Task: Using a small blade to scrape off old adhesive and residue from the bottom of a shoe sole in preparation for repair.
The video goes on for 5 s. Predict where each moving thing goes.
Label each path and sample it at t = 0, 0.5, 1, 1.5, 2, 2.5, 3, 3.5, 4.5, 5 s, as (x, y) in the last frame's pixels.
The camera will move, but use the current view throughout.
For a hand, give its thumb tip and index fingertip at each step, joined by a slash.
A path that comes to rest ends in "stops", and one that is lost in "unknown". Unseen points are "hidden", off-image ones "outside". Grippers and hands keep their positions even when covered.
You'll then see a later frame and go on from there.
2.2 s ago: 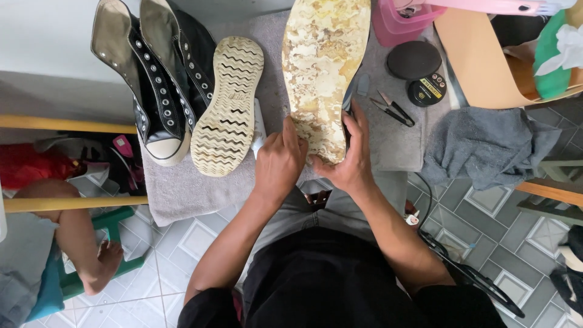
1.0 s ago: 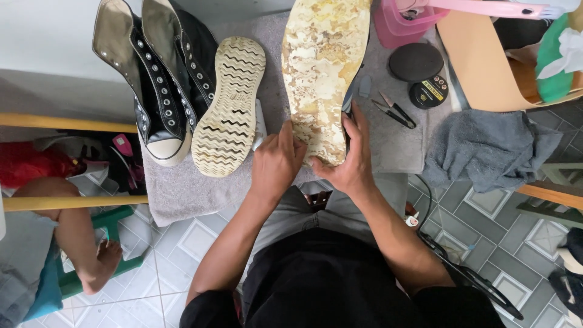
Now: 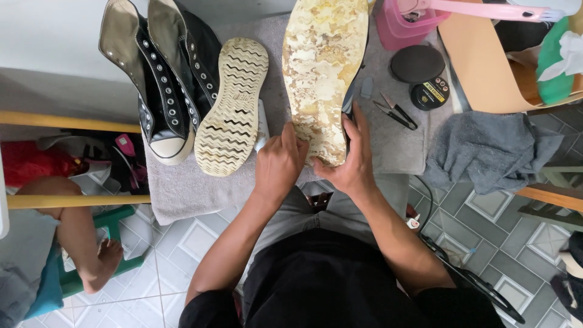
left hand: (293, 141)/(291, 129) (299, 135)/(297, 126) (292, 138)/(292, 128) (293, 140)/(294, 130) (293, 137)/(294, 133) (291, 141)/(293, 134) (293, 138)/(293, 137) (292, 138)/(291, 152) (289, 139)/(290, 148) (291, 135)/(294, 136)

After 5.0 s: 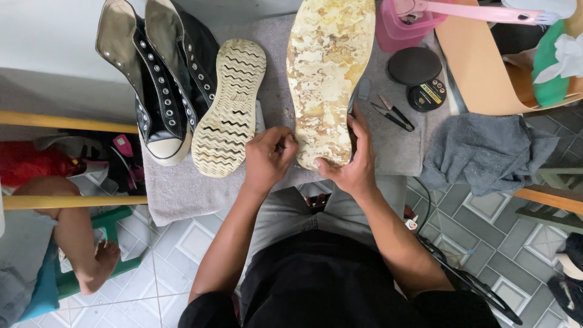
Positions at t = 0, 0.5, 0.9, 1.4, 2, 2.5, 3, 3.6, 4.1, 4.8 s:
left hand: (288, 136)/(292, 137) (284, 136)/(290, 141) (293, 141)/(293, 140) (287, 144)/(288, 153) (292, 134)/(298, 138) (283, 134)/(288, 141) (306, 135)/(299, 132) (296, 142)/(293, 151) (290, 140)/(285, 146) (300, 136)/(294, 145)

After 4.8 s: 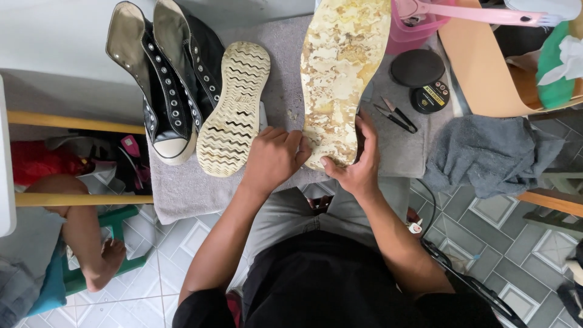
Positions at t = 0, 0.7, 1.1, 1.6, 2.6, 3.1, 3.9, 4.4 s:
shoe with yellowed, glue-crusted bottom: (338, 78) (341, 78) (338, 77) (339, 77) (338, 78) (341, 79) (337, 80) (286, 88)
left hand: (302, 137)/(296, 146) (300, 140)/(296, 149) (301, 140)/(295, 151) (300, 139)/(296, 149) (294, 138)/(292, 149) (310, 145)/(303, 132) (318, 141)/(301, 119) (305, 121)/(289, 85)
right hand: (319, 160)/(358, 117) (320, 160)/(359, 117) (319, 160)/(357, 118) (319, 159)/(358, 118) (321, 159)/(358, 117) (321, 158)/(360, 116) (320, 157)/(359, 114) (333, 157)/(345, 106)

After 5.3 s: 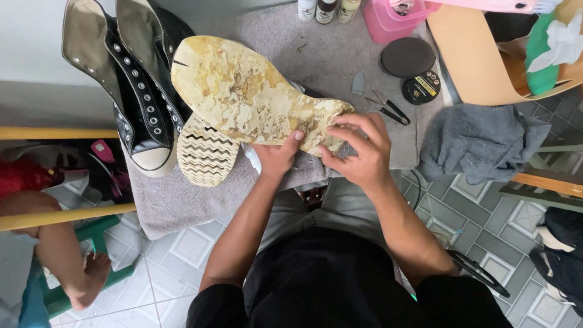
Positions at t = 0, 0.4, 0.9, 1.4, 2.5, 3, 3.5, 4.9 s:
shoe with yellowed, glue-crusted bottom: (260, 102) (261, 103) (254, 132) (253, 140) (255, 139) (254, 138) (256, 136) (254, 141)
black-handled thread snips: (389, 108) (389, 108) (385, 113) (331, 176) (340, 163) (341, 163) (352, 159) (359, 160)
left hand: (305, 132)/(283, 110) (307, 134)/(285, 113) (302, 148)/(280, 133) (303, 154)/(287, 140) (304, 151)/(287, 137) (305, 150)/(288, 136) (305, 147)/(288, 131) (303, 149)/(289, 136)
right hand: (316, 146)/(327, 132) (336, 127)/(332, 127) (376, 120)/(389, 109) (330, 170)/(327, 173) (326, 158)/(332, 160) (327, 155)/(337, 161) (336, 152)/(345, 163) (342, 150)/(356, 170)

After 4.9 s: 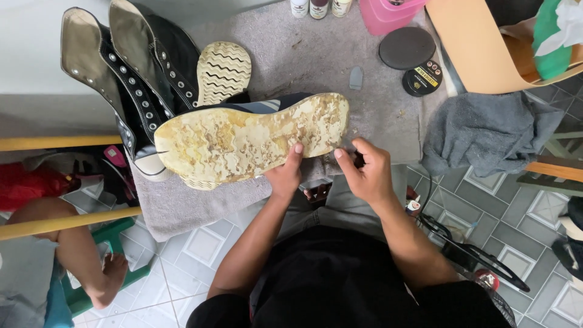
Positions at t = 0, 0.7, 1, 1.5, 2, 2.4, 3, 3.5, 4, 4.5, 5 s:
black-handled thread snips: (356, 157) (349, 162) (349, 160) (343, 153) (369, 150) hidden hidden hidden (378, 137) stops
dark grey cloth: (488, 131) (488, 131) (488, 131) (488, 131) (488, 131) (488, 131) (488, 131) (488, 131) (488, 131) (492, 175) (367, 141)
left hand: (302, 148)/(287, 135) (299, 142)/(277, 128) (300, 147)/(279, 132) (299, 146)/(277, 131) (303, 154)/(303, 143) (300, 146)/(285, 134) (303, 138)/(284, 124) (301, 137)/(279, 122) (298, 141)/(296, 141) (295, 138)/(281, 126) (299, 139)/(280, 126)
right hand: (337, 147)/(353, 167) (335, 154)/(343, 171) (333, 152)/(343, 167) (331, 150)/(335, 162) (350, 142)/(357, 144) (361, 125)/(367, 107) (330, 141)/(332, 144) (343, 143)/(337, 144) (496, 141)/(537, 126) (532, 172)/(527, 170) (356, 154)/(371, 138)

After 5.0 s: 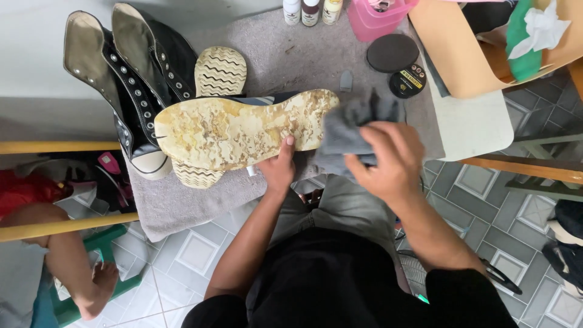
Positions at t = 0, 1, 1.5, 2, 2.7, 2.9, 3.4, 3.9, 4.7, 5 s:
dark grey cloth: (358, 135) (331, 138) (338, 133) (495, 143) (458, 127) stops
right hand: (347, 147)/(361, 132) (327, 155)/(323, 122) (331, 130)/(338, 115) (520, 139)/(532, 139) (321, 145)/(317, 137) (319, 142)/(315, 137) (318, 141)/(316, 141) stops

